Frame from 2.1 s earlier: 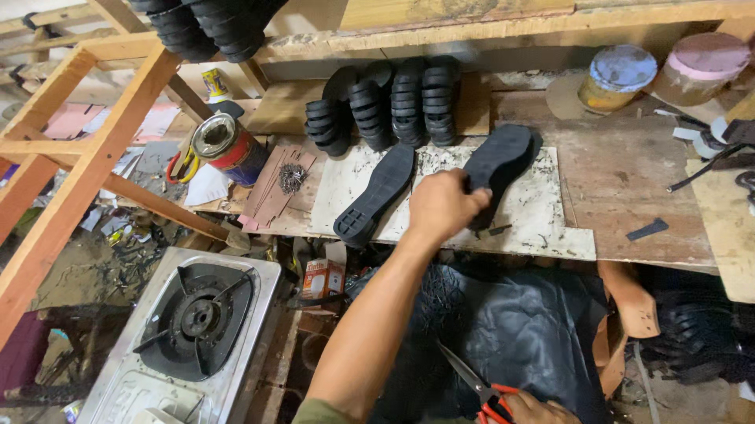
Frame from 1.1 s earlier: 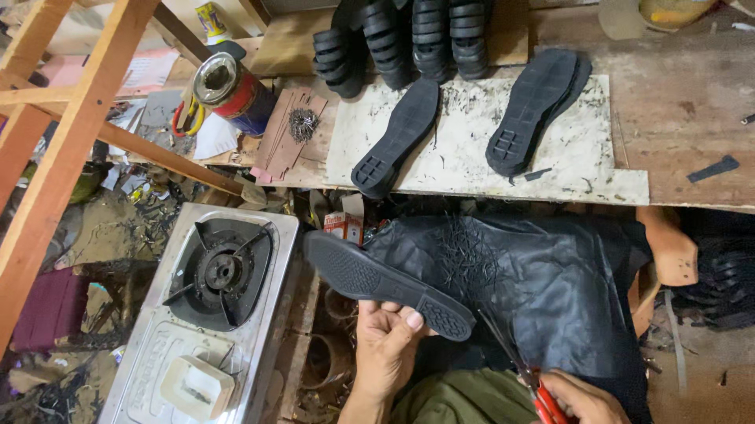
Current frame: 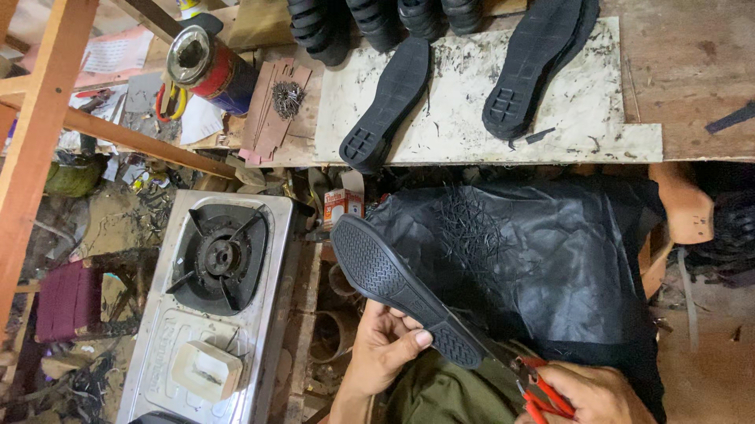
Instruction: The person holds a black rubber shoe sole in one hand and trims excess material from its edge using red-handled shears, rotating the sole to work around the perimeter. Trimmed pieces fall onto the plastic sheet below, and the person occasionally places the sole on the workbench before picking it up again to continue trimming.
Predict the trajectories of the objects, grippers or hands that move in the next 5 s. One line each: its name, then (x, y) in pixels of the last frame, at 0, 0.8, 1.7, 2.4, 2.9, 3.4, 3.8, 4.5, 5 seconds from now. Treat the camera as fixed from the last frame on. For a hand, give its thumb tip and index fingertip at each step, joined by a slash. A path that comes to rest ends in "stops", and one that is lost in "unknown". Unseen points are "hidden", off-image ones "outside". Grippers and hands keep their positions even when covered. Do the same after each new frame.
black rubber shoe sole: (405, 290) (415, 304) (451, 325) (439, 320) (449, 328) (450, 336) (454, 346) (428, 335) (430, 347)
red-handled shears: (520, 371) (514, 370) (514, 369) (519, 361) (503, 349) (506, 352) (511, 350) (525, 344) (523, 356)
left hand: (424, 335)/(409, 287) (430, 329)/(417, 283) (464, 358)/(455, 298) (417, 307)/(409, 276) (441, 328)/(432, 287) (442, 336)/(438, 299) (443, 348)/(444, 314) (413, 321)/(425, 309) (422, 334)/(432, 324)
right hand: (532, 423)/(523, 373) (522, 419)/(522, 376) (519, 399)/(514, 361) (514, 399)/(525, 373) (499, 398)/(513, 345) (509, 401)/(515, 343) (510, 397)/(516, 342) (529, 398)/(536, 340) (532, 400)/(532, 352)

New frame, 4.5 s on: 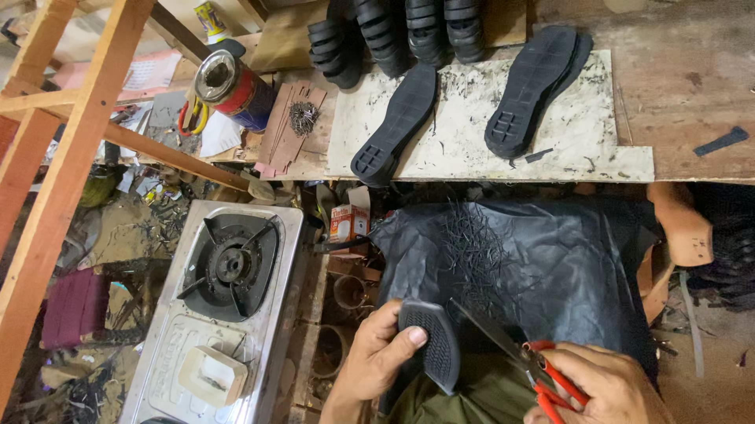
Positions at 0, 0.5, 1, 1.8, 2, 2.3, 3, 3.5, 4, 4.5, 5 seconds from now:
black rubber shoe sole: (432, 344) (433, 353) (430, 364) (443, 372) (444, 378) (442, 387) (450, 349) (384, 321) (386, 324) (398, 332) (413, 339)
red-handled shears: (527, 359) (526, 371) (543, 379) (541, 386) (555, 393) (567, 402) (522, 338) (524, 372) (534, 391) (527, 394) (522, 390)
left hand: (417, 331)/(429, 320) (426, 343)/(435, 335) (423, 355)/(438, 348) (437, 365)/(447, 359) (437, 373)/(444, 366) (432, 391)/(440, 379) (447, 385)/(483, 358) (399, 336)/(377, 300) (398, 338)/(380, 302) (410, 348)/(392, 311) (422, 362)/(412, 321)
right hand: (531, 413)/(538, 356) (535, 416)/(534, 367) (555, 410)/(554, 374) outside/(562, 391) outside/(575, 392) outside/(590, 407) (507, 378)/(506, 362) outside/(531, 366) outside/(547, 394) outside/(538, 393) outside/(526, 381)

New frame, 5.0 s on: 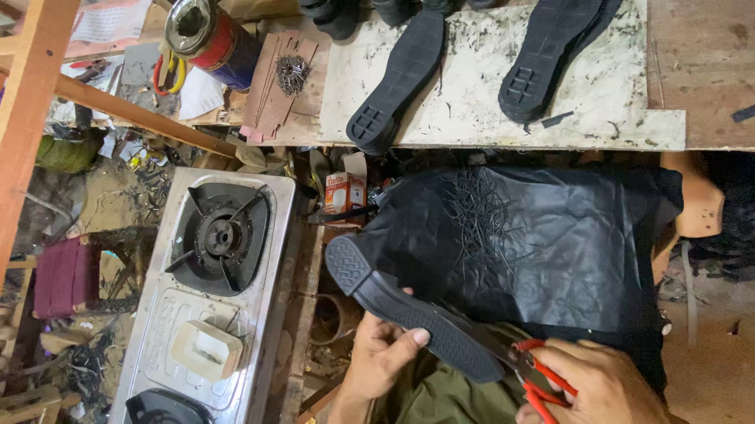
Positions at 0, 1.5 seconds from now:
black rubber shoe sole: (410, 312) (440, 328)
red-handled shears: (519, 360) (523, 378)
left hand: (420, 335)/(410, 295) (436, 325)/(433, 300)
right hand: (529, 414)/(523, 351) (530, 421)/(526, 383)

